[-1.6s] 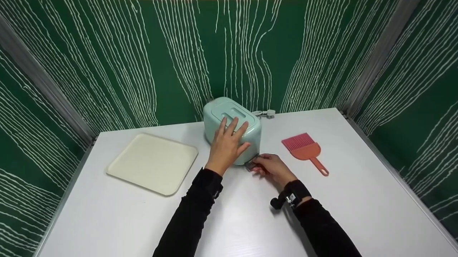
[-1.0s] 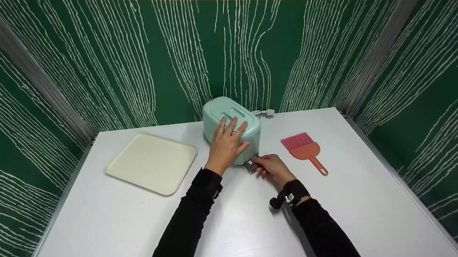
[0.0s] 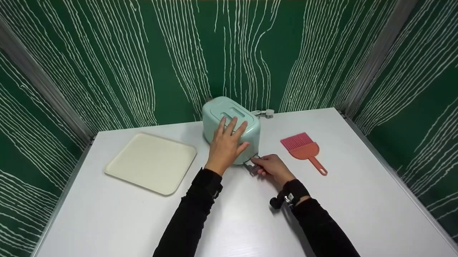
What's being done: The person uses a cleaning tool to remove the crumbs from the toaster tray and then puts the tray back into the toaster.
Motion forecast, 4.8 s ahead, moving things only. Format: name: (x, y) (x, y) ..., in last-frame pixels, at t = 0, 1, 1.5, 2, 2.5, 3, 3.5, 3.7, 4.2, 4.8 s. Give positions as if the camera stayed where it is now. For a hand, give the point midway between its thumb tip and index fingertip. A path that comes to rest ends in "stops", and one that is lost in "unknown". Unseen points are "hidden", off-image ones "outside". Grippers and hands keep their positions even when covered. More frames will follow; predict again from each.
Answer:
metal crumb tray: (253, 166) (256, 166) (258, 167) (261, 169) (264, 171) (267, 172) (272, 174) (273, 175) (277, 172) (273, 169)
left hand: (256, 131) (257, 131) (257, 131) (257, 131) (257, 131) (257, 131) (257, 131) (257, 131) (257, 131) (247, 147)
right hand: (262, 161) (268, 165) (273, 168) (277, 172) (281, 175) (287, 179) (293, 183) (295, 185) (302, 184) (295, 182)

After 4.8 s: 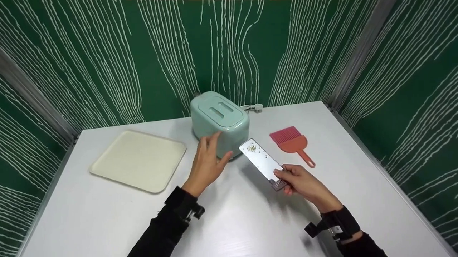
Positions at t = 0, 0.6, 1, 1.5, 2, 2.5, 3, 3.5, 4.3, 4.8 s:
metal crumb tray: (263, 163) (230, 159) (213, 157) (206, 159) (205, 161) (199, 162) (198, 163) (196, 164) stops
left hand: (236, 141) (242, 167) (234, 165) (224, 165) (221, 168) (214, 170) (213, 171) (210, 171) stops
right hand: (284, 175) (249, 170) (232, 168) (225, 170) (225, 170) (247, 162) (281, 149) (312, 143) (311, 156) (311, 157)

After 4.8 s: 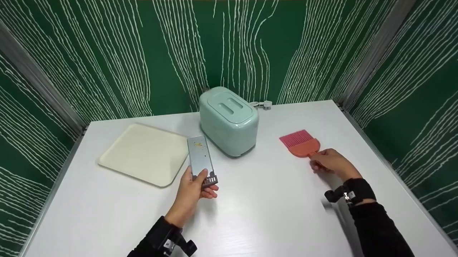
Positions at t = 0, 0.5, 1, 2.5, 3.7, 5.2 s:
metal crumb tray: (201, 160) (199, 161) (198, 162) (161, 161) (150, 175) (145, 178)
orange brush with pink bristles: (302, 145) (303, 144) (304, 139) (268, 117) (163, 148) (156, 154)
left hand: (215, 168) (214, 169) (212, 170) (173, 170) (165, 174) (160, 171)
right hand: (320, 157) (324, 155) (326, 152) (293, 131) (194, 153) (183, 158)

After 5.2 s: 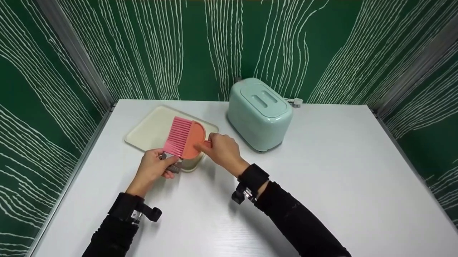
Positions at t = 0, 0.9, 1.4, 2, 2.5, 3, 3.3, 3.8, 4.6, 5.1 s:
metal crumb tray: (172, 161) (170, 148) (170, 146) (172, 143) (175, 142) (176, 145) (176, 144) (172, 145) (176, 144) (178, 143)
orange brush with pink bristles: (188, 139) (193, 134) (196, 133) (203, 131) (209, 129) (211, 129) (215, 125) (200, 124) (211, 122) (215, 126)
left hand: (187, 157) (182, 152) (176, 152) (176, 152) (180, 150) (182, 148) (180, 146) (178, 146) (183, 147) (183, 147)
right hand: (212, 147) (216, 142) (219, 140) (224, 139) (229, 137) (231, 137) (235, 133) (223, 135) (231, 133) (235, 135)

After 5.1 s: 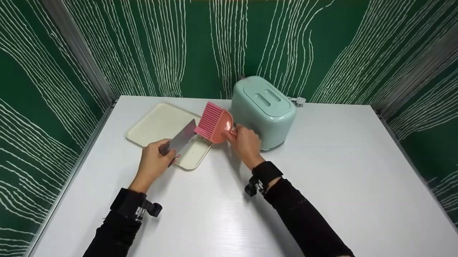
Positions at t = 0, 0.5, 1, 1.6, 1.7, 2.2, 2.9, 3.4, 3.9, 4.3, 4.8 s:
metal crumb tray: (180, 141) (177, 139) (171, 140) (170, 141) (172, 141) (177, 140) (181, 140) (181, 141) (180, 140) (180, 140) (177, 134)
orange brush with pink bristles: (218, 124) (218, 125) (200, 134) (198, 136) (200, 136) (207, 133) (215, 128) (217, 124) (216, 124) (214, 128) (211, 133)
right hand: (237, 133) (239, 134) (225, 143) (223, 144) (224, 143) (230, 141) (237, 137) (238, 133) (238, 134) (236, 138) (236, 142)

